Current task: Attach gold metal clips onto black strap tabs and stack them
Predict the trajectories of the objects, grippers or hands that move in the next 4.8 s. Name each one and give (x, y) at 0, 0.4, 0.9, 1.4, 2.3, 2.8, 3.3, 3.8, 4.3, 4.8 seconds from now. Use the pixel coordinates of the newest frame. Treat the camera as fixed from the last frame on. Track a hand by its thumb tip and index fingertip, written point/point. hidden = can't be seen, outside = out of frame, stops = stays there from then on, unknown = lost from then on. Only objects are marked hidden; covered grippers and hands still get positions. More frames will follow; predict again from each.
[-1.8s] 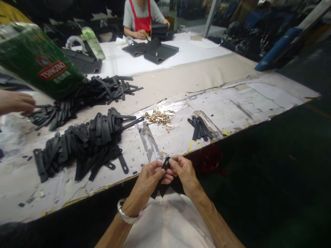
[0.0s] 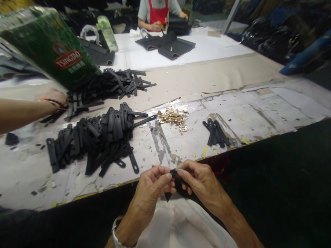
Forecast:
black strap tab: (174, 176) (174, 176) (178, 177) (184, 184) (169, 188) (178, 156) (186, 133) stops
gold metal clip: (176, 166) (174, 167) (171, 169) (170, 167) (152, 155) (142, 153) (129, 171) (112, 163) (172, 175) (181, 172)
black strap tab: hidden hidden hidden hidden hidden hidden hidden (142, 134) (168, 190) (178, 186)
left hand: (175, 172)/(172, 175) (173, 170)/(171, 171) (175, 173)/(173, 168) (174, 168)/(173, 168) (151, 151)/(150, 154) (143, 152)/(144, 153) (129, 169)/(132, 175) (113, 161)/(117, 160) (175, 175)/(177, 175) (181, 174)/(188, 174)
right hand: (177, 169)/(177, 177) (174, 173)/(174, 177) (175, 166)/(176, 170) (176, 164)/(176, 169) (160, 164)/(155, 165) (172, 126)/(170, 127) (135, 145)/(134, 145) (156, 132)/(157, 135) (179, 178)/(177, 185) (187, 173)/(183, 178)

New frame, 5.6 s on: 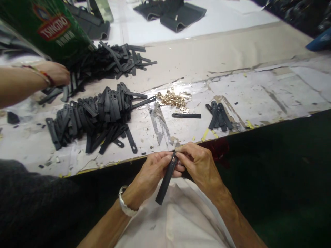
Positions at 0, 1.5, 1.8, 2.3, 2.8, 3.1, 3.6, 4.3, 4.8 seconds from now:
gold metal clip: (174, 159) (175, 156) (171, 158) (164, 153) (161, 152) (156, 151) (153, 150) (171, 152) (168, 156)
black strap tab: (167, 179) (170, 173) (182, 167) (179, 177) (177, 179) (173, 182) (179, 177) (168, 161) (167, 161)
left hand: (179, 155)/(183, 159) (178, 156)/(183, 159) (174, 154)/(176, 157) (165, 149)/(167, 150) (161, 150)/(163, 150) (156, 149)/(158, 149) (154, 144)/(157, 146) (163, 159)/(173, 150) (164, 157)/(167, 153)
right hand: (179, 153)/(177, 158) (183, 152)/(183, 152) (200, 161)/(203, 160) (200, 188)/(200, 197) (199, 188)/(199, 198) (196, 193)/(195, 207) (195, 181)/(197, 184) (174, 149)/(171, 153) (172, 151)/(170, 156)

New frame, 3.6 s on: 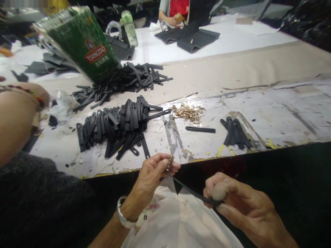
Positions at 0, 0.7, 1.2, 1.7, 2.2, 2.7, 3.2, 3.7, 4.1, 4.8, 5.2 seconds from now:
gold metal clip: (170, 163) (186, 166) (183, 170) (184, 170) (183, 169) (185, 170) (191, 175) hidden hidden hidden hidden
black strap tab: (197, 194) (184, 175) (182, 176) (183, 176) (182, 178) (183, 179) (189, 182) (195, 184) stops
left hand: (171, 157)/(172, 159) (178, 173)/(189, 164) (178, 171)/(181, 167) (181, 170)/(181, 174) (181, 170)/(181, 176) (183, 170)/(183, 179) (190, 175)/(189, 176) (188, 186)/(195, 177) (182, 183)/(194, 169) (191, 185)/(197, 174) (191, 186)/(199, 175)
right hand: (215, 201)/(217, 205) (190, 164)/(186, 168) (188, 166)/(185, 170) (188, 167)/(184, 170) (184, 171)/(184, 170) (185, 172)/(185, 170) (193, 176)/(193, 175) (199, 182)/(199, 179) (199, 181)/(196, 176) (200, 182)/(196, 177) (199, 181)/(196, 180)

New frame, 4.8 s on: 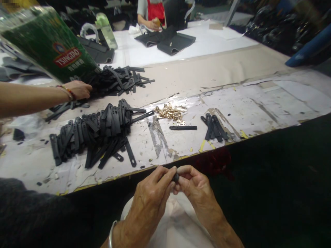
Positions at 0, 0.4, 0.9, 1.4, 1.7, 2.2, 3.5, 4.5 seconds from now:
black strap tab: (176, 178) (176, 179) (175, 179) (171, 179) (171, 177) (170, 180) (171, 180) (170, 189)
left hand: (172, 182)/(178, 171) (171, 183)/(179, 171) (171, 184)/(179, 172) (173, 179)/(172, 182) (173, 176)/(173, 179) (174, 176)/(172, 183) (169, 181)/(170, 181) (171, 186)/(174, 186)
right hand: (179, 178)/(177, 174) (178, 177)/(176, 176) (180, 177)/(178, 176) (174, 175)/(174, 176) (172, 174)/(174, 179) (173, 176)/(173, 181) (172, 175)/(174, 182) (175, 180)/(176, 187)

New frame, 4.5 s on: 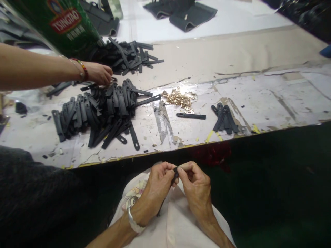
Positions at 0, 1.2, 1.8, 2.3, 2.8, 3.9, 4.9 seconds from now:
black strap tab: (174, 175) (178, 170) (178, 168) (177, 169) (177, 171) (181, 164) (197, 142)
left hand: (176, 172)/(178, 172) (183, 174)/(189, 170) (183, 172)/(182, 164) (183, 168)/(183, 168) (180, 177)/(181, 173) (181, 164)/(180, 171) (200, 140)/(200, 149)
right hand: (180, 167)/(180, 174) (186, 166)/(186, 172) (184, 165)/(182, 172) (183, 165)/(182, 171) (186, 161)/(185, 167) (187, 156)/(184, 165) (207, 130)/(204, 146)

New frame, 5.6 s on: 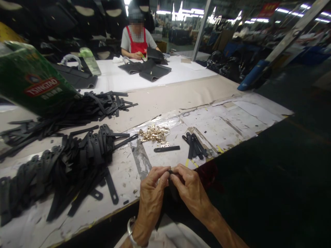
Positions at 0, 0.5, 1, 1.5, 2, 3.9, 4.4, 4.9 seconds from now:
black strap tab: (170, 175) (166, 178) (162, 192) (159, 193) (159, 208) (175, 206) (192, 168) (197, 151)
left hand: (168, 172)/(171, 168) (167, 178)/(168, 173) (162, 190)/(161, 189) (160, 193)/(158, 197) (160, 207)/(158, 214) unknown
right hand: (173, 174)/(171, 179) (169, 175)/(165, 181) (165, 188)/(160, 191) (163, 190)/(161, 196) (164, 204)/(163, 213) (176, 207)/(176, 210) (196, 172)/(191, 171) (202, 153)/(201, 151)

